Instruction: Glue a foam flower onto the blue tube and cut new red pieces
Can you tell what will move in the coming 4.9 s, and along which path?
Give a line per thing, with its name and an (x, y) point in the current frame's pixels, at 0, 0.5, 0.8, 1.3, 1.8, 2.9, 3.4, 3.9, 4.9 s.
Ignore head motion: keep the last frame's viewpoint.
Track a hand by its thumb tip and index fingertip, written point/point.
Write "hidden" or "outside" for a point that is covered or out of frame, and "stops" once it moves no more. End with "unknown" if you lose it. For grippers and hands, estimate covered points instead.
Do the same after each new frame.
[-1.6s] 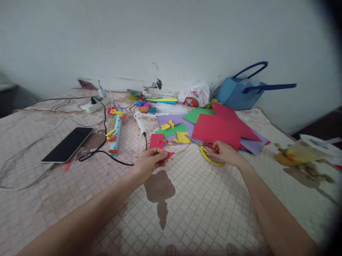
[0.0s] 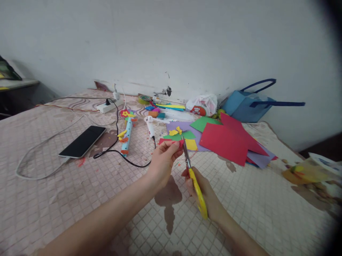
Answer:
red and yellow handled scissors: (191, 174) (192, 174) (192, 174) (192, 174) (193, 175) (199, 181) (202, 182) (203, 185) (198, 179)
small folded red paper piece: (181, 144) (180, 145) (181, 145) (181, 145) (182, 146) (183, 149) (182, 151) (181, 153) (181, 149)
right hand: (183, 178)/(186, 180) (184, 178)/(188, 181) (185, 178)/(188, 182) (184, 179)/(189, 182) (185, 180)/(191, 184) (192, 182)/(197, 189) (193, 186)/(200, 192) (199, 180)/(203, 195) (194, 183)/(192, 189)

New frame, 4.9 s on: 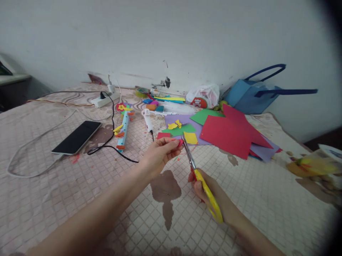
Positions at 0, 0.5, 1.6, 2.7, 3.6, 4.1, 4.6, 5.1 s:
red and yellow handled scissors: (198, 175) (194, 174) (193, 172) (220, 149) (223, 152) stops
small folded red paper piece: (180, 143) (179, 142) (179, 141) (178, 156) (181, 165) (178, 166) (178, 166) (179, 171)
left hand: (179, 141)/(178, 143) (179, 139)/(177, 141) (179, 139)/(177, 141) (179, 154)/(176, 152) (181, 164)/(179, 163) (181, 161)/(178, 163) (178, 164)/(180, 164) (180, 167)/(181, 165)
right hand: (193, 179)/(191, 184) (188, 176)/(190, 183) (183, 176)/(188, 179) (215, 147)/(216, 144) (183, 163)/(182, 168) (180, 164)/(182, 170) (181, 164)/(184, 170) (179, 167)/(181, 172)

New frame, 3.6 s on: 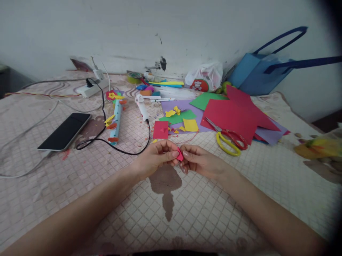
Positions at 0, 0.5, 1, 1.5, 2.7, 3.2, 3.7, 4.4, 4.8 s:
small folded red paper piece: (180, 155) (176, 157) (177, 157) (178, 162) (177, 157) (176, 156) (177, 157) (178, 160) (178, 161)
left hand: (180, 154)/(178, 153) (180, 151)/(177, 153) (177, 154)/(179, 154) (179, 158)/(180, 155) (179, 155)/(176, 156) (177, 147)/(175, 154) (177, 152)/(176, 153) (180, 156)/(177, 157) (180, 160)/(177, 159)
right hand: (182, 153)/(181, 158) (179, 154)/(181, 160) (180, 154)/(184, 160) (178, 158)/(181, 163) (181, 158)/(181, 152) (180, 156)/(180, 151) stops

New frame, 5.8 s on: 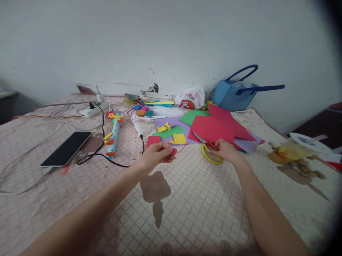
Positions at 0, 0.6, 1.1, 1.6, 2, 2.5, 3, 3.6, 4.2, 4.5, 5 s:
red and yellow handled scissors: (208, 147) (211, 144) (181, 163) (179, 172) (174, 172) stops
small folded red paper piece: (174, 152) (168, 153) (164, 145) (163, 143) stops
left hand: (175, 149)/(171, 151) (170, 150)/(166, 152) (164, 143)/(161, 147) (161, 139)/(159, 143) (159, 139)/(159, 143) stops
right hand: (207, 151)/(215, 147) (209, 145)/(216, 147) (183, 162)/(174, 171) (174, 177)/(170, 177) (167, 176)/(166, 177) (166, 175)/(167, 179) (165, 175)/(168, 179) (165, 174)/(168, 180) (165, 174)/(170, 181) (166, 170)/(173, 180) (164, 175)/(176, 182)

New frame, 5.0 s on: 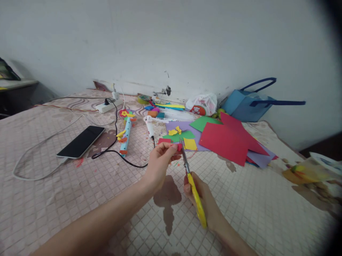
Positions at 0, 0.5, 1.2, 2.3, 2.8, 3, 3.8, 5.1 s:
red and yellow handled scissors: (190, 178) (191, 179) (192, 180) (195, 182) (200, 182) (200, 181) (201, 183) (227, 156)
small folded red paper piece: (180, 147) (179, 147) (177, 148) (178, 149) (179, 151) (180, 151) (180, 151) (182, 160)
left hand: (176, 145)/(177, 150) (176, 144)/(175, 149) (176, 144)/(175, 149) (178, 145)/(175, 149) (179, 147)/(178, 150) (179, 147)/(178, 150) (180, 148)/(178, 151) (185, 157)/(182, 158)
right hand: (182, 181)/(191, 189) (180, 184)/(191, 190) (181, 185)/(190, 190) (185, 188)/(194, 193) (197, 185)/(191, 194) (195, 185)/(193, 193) (193, 186)/(199, 195) (191, 153)/(188, 159)

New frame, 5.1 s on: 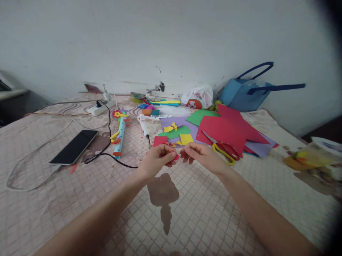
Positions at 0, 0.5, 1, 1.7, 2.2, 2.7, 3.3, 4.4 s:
red and yellow handled scissors: (221, 149) (221, 149) (218, 148) (219, 149) (223, 145) (212, 152) (188, 166) (220, 143)
small folded red paper piece: (175, 157) (180, 158) (179, 161) (180, 160) (175, 155) (171, 149) (167, 143) (178, 162)
left hand: (179, 154)/(175, 155) (180, 154)/(178, 158) (181, 158)/(177, 160) (181, 158)/(176, 159) (177, 152)/(172, 154) (172, 147)/(169, 150) (167, 140)/(164, 145) (178, 159)/(174, 161)
right hand: (185, 149)/(183, 156) (181, 157)/(184, 161) (215, 149)/(222, 147) (216, 149)/(225, 150) (221, 145)/(227, 146) unknown

